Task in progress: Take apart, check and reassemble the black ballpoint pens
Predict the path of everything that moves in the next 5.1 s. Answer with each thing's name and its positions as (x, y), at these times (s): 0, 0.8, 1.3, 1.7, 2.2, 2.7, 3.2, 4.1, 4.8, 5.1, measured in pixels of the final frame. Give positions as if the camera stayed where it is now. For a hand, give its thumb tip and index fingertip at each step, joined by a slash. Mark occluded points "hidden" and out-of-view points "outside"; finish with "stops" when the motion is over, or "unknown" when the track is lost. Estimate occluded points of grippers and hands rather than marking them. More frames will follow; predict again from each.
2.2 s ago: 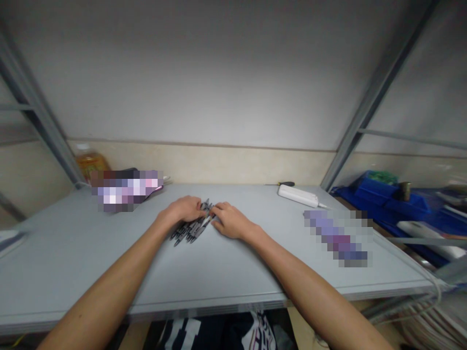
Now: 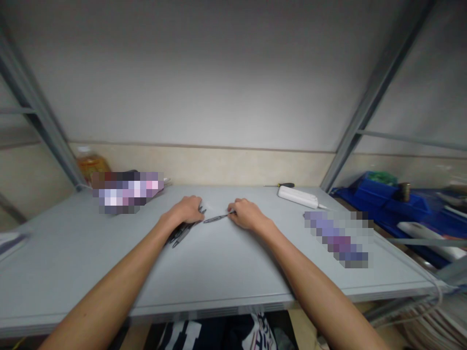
black ballpoint pen: (219, 217) (219, 217) (219, 217) (221, 213) (232, 204) (237, 210) (238, 212) (246, 214) (240, 216) (242, 212)
left hand: (202, 216)/(200, 205) (200, 218)/(201, 201) (199, 216)/(201, 205) (199, 215)/(201, 205) (199, 222)/(203, 195) (196, 221)/(204, 200) (198, 219)/(203, 201) (236, 214)/(238, 212) (228, 217)/(232, 219) (239, 215)/(238, 214)
right hand: (231, 214)/(229, 212) (234, 212)/(230, 212) (235, 212)/(230, 213) (235, 209)/(230, 209) (240, 204)/(238, 203) (245, 214)/(242, 215) (248, 213)/(246, 214) (248, 219)/(252, 226) (245, 215)/(246, 218) (247, 213)/(249, 214)

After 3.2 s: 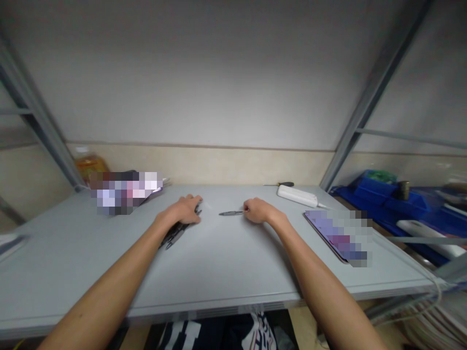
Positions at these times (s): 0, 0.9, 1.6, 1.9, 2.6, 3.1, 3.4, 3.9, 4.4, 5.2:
black ballpoint pen: (236, 212) (245, 214) (239, 215) (241, 212) (242, 205) (241, 205) (242, 205) (242, 202) (243, 200) (242, 192)
left hand: (197, 219)/(201, 201) (234, 213)/(236, 212) (227, 217)/(231, 219) (238, 215)/(237, 213) (238, 206)/(239, 207) (235, 203)/(233, 205) (234, 202)/(231, 204) (232, 200)/(229, 201) (228, 196)/(225, 204) (219, 190)/(217, 197)
right hand: (247, 213)/(245, 214) (247, 219)/(250, 225) (244, 215)/(245, 217) (246, 212)/(248, 214) (244, 209)/(250, 210) (246, 211)/(248, 204) (247, 208)/(249, 207) (249, 201)/(250, 206) (251, 202)/(251, 199) (259, 192)/(259, 191)

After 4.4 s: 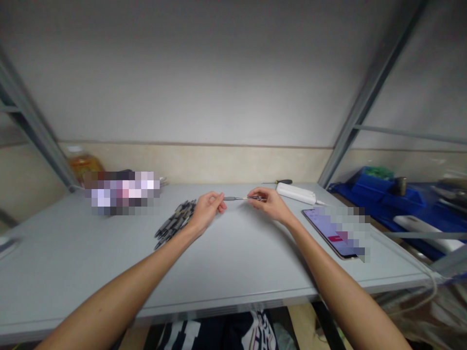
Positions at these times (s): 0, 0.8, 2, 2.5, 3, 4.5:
left hand: (226, 194)/(223, 202) (216, 188)/(214, 196) (218, 190)/(216, 196) (225, 196)/(223, 200) (229, 198)/(224, 198) (224, 194)/(220, 196)
right hand: (249, 200)/(249, 198) (257, 190)/(257, 189) (254, 193)/(254, 191) (247, 199)/(245, 197) (249, 191)/(251, 210) (253, 188)/(256, 206)

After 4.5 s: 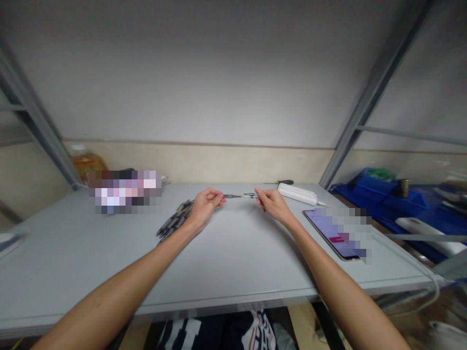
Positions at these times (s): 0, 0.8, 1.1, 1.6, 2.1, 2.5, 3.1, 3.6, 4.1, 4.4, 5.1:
black ballpoint pen: (239, 196) (237, 193) (240, 198) (240, 199) (252, 203) (273, 208) (270, 209) (272, 209) (271, 208) (272, 209) (267, 213)
left hand: (226, 194)/(222, 196) (223, 192)/(220, 196) (225, 194)/(220, 198) (225, 198)/(223, 200) (243, 218)/(244, 216) (238, 218)/(239, 222) (236, 219)/(235, 225) stops
right hand: (255, 188)/(258, 206) (248, 200)/(248, 190) (249, 198)/(249, 203) (251, 197)/(252, 205) (265, 180)/(263, 186) (276, 180)/(278, 194) (273, 181)/(277, 195) (271, 184)/(276, 195) (271, 183)/(275, 195) (271, 184)/(275, 194) (258, 193)/(259, 194)

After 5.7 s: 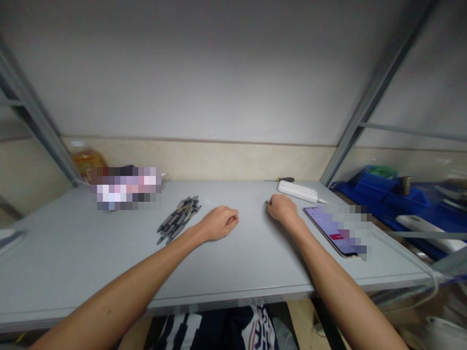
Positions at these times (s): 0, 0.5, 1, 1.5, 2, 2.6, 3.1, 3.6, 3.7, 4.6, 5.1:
black ballpoint pen: (274, 211) (290, 213) (295, 216) (300, 218) (306, 222) stops
left hand: (236, 221)/(236, 226) (235, 221)/(235, 226) (235, 221)/(235, 226) (218, 209)/(221, 205) (206, 209)/(211, 206) (228, 212)/(236, 209) (237, 213)/(238, 209) (235, 209)/(239, 210) (236, 209)/(239, 211) (232, 212)/(232, 214) (229, 220)/(230, 219)
right hand: (273, 205)/(272, 203) (290, 207)/(288, 201) (295, 206)/(293, 201) (280, 209)/(275, 206) (262, 210)/(258, 206) (248, 216)/(243, 208) (241, 211)/(243, 213) (238, 212)/(238, 210) (239, 209)/(240, 211) (240, 212)/(245, 215) (238, 207)/(244, 213)

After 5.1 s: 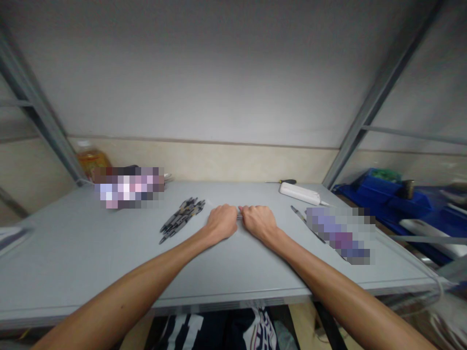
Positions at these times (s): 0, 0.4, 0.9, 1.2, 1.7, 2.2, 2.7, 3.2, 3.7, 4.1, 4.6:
black ballpoint pen: (239, 215) (247, 206) (246, 206) (244, 206) (241, 205) (244, 206) (243, 205) (244, 202) (245, 197) stops
left hand: (232, 221)/(232, 220) (245, 211)/(244, 208) (242, 206)/(243, 208) (239, 205)/(240, 210) (233, 201)/(233, 209) (233, 200)/(234, 209) (232, 200)/(234, 208) (229, 197)/(230, 205) (225, 194)/(226, 204) stops
right hand: (241, 209)/(246, 214) (249, 203)/(254, 209) (247, 206)/(253, 206) (248, 204)/(254, 208) (244, 207)/(246, 212) (245, 210)/(246, 207) (247, 206)/(247, 208) (249, 202)/(248, 206) (254, 199)/(253, 195) (258, 197)/(255, 193) (259, 197)/(256, 193)

